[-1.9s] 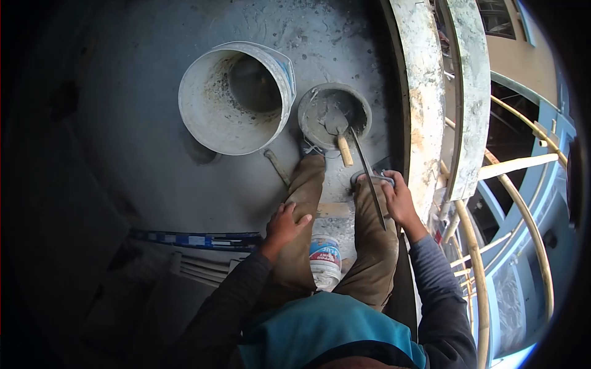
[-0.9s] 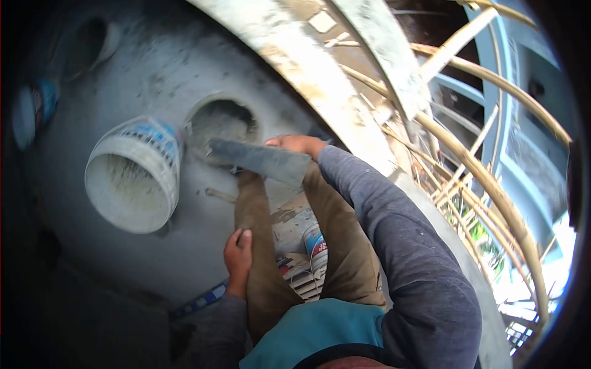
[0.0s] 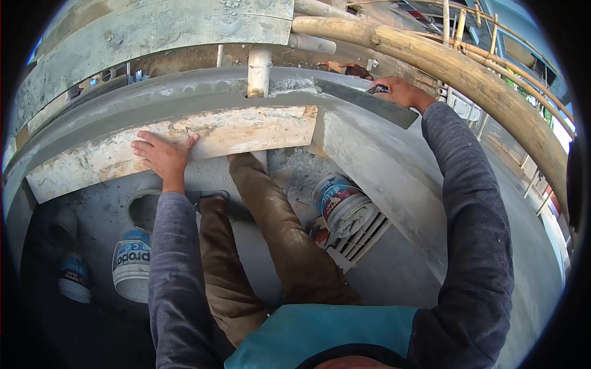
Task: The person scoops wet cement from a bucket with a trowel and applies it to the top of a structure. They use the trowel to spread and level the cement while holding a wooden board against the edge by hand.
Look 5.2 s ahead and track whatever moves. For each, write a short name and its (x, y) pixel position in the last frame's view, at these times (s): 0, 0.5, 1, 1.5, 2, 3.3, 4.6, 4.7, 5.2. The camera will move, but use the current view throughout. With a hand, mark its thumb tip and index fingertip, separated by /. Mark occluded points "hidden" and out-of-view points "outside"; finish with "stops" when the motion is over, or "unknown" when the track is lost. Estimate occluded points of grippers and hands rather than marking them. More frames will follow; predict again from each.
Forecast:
long rectangular steel finishing trowel: (368, 102) (350, 115) (331, 107) (320, 107) (281, 117) (238, 130) (343, 96) (343, 100) (328, 103)
left hand: (194, 134)/(139, 131) (194, 134)/(137, 132) (177, 135)/(132, 139) (106, 125)/(103, 163) (106, 123)/(102, 161) unknown
right hand: (374, 95)/(370, 86) (364, 106)/(358, 99) (346, 95)/(341, 94) (339, 94)/(332, 92) (307, 99)/(300, 97) (268, 107)/(260, 101) (358, 86)/(353, 84) (358, 89)/(353, 88) (341, 90)/(339, 91)

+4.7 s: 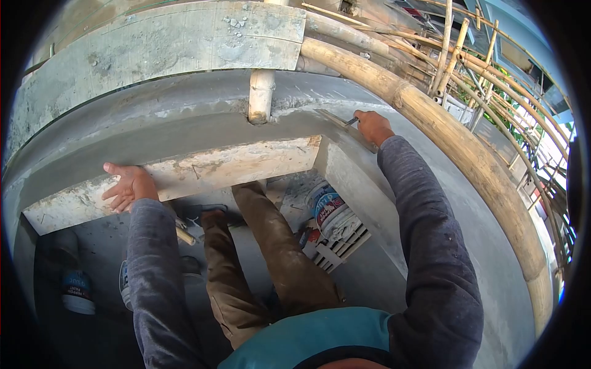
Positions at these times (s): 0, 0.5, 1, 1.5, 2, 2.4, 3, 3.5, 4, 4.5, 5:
long rectangular steel finishing trowel: (346, 129) (331, 129) (302, 131) (246, 163) (167, 317) (169, 282) (173, 232) (196, 260) (346, 134) (328, 135) (318, 129)
left hand: (105, 161)/(105, 197) (105, 161)/(104, 197) (104, 161)/(104, 197) (112, 189)/(108, 196) (229, 307)/(213, 299) (222, 297)/(216, 289) (225, 296)/(216, 290) (197, 276)/(182, 276) (103, 165)/(103, 194) stops
right hand: (363, 119)/(357, 116) (344, 117)/(342, 116) (319, 123)/(315, 114) (262, 169)/(255, 154) (163, 316)/(158, 310) (163, 285)/(163, 277) (164, 231)/(165, 221) (191, 257)/(189, 249) (362, 130)/(359, 119) (344, 125)/(341, 121) (333, 120)/(328, 116)

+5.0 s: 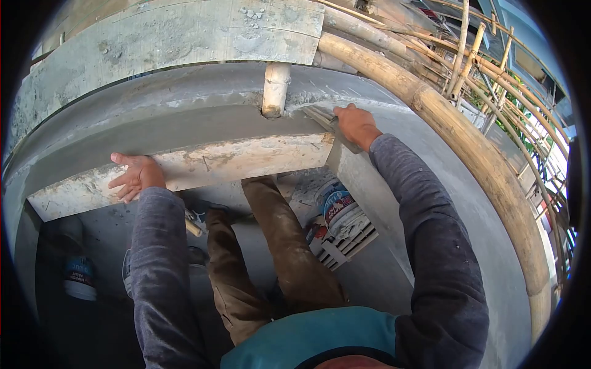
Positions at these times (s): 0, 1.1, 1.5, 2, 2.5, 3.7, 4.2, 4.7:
long rectangular steel finishing trowel: (332, 126) (327, 128) (340, 132) (333, 138) (274, 149) (260, 144) (305, 134) (301, 133)
right hand: (348, 118)/(344, 114) (342, 119)/(336, 116) (350, 122)/(343, 119) (345, 132)/(336, 123) (296, 131)/(285, 124) (280, 128)/(273, 120) (315, 125)/(311, 116) (317, 121)/(310, 117)

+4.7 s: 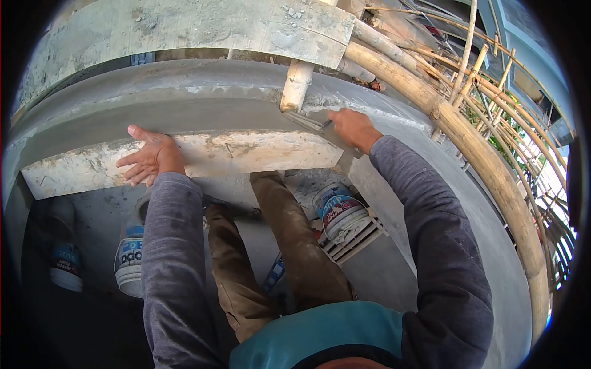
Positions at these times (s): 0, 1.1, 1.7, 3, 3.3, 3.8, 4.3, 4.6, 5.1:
long rectangular steel finishing trowel: (322, 131) (273, 138) (292, 123) (155, 247) (152, 304) (224, 301) (317, 134) (277, 138) (288, 134)
right hand: (339, 121)/(332, 117) (289, 122)/(279, 114) (301, 115)/(293, 106) (158, 252)/(158, 248) (157, 306)/(152, 295) (242, 300)/(231, 281) (323, 120)/(326, 121) (282, 116)/(286, 119) (286, 114)/(288, 116)

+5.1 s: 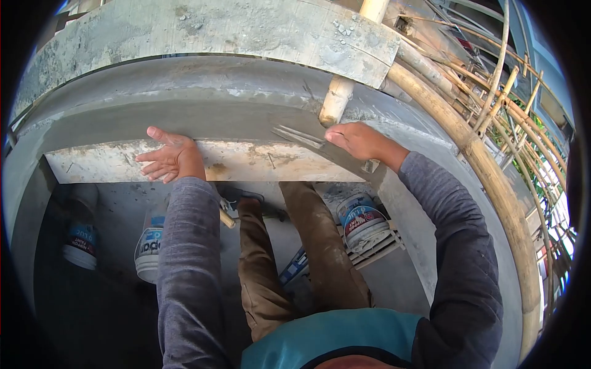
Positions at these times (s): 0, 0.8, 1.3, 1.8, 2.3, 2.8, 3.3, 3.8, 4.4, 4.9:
long rectangular steel finishing trowel: (330, 151) (298, 131) (301, 131) (266, 134) (273, 142) (254, 139) (280, 142) (261, 142) (264, 130) (234, 140)
right hand: (330, 133)/(330, 133) (298, 116)/(303, 119) (301, 116)/(304, 117) (270, 116)/(274, 119) (277, 122)/(282, 124) (257, 117)/(263, 118) (285, 120)/(291, 121) (264, 120)/(272, 121) (263, 114)/(270, 114) (236, 119)/(247, 120)

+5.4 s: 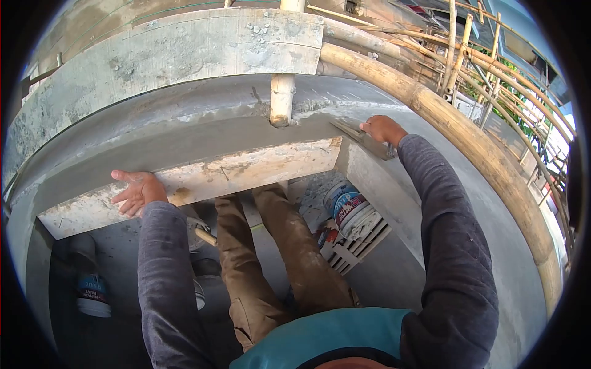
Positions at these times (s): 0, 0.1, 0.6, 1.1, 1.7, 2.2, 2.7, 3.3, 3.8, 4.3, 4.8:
long rectangular steel finishing trowel: (364, 139) (339, 138) (342, 140) (347, 137) (372, 134) (375, 134) (364, 134) (378, 137) (358, 132) (343, 131) (332, 134)
right hand: (356, 125)/(363, 124) (340, 124)/(348, 123) (340, 124)/(348, 124) (347, 125)/(352, 123) (366, 122)/(372, 121) (369, 124)/(374, 122) (365, 123)/(371, 122) (370, 125)/(377, 125) (359, 121)/(366, 121) (345, 120)/(351, 119) (330, 122)/(335, 120)

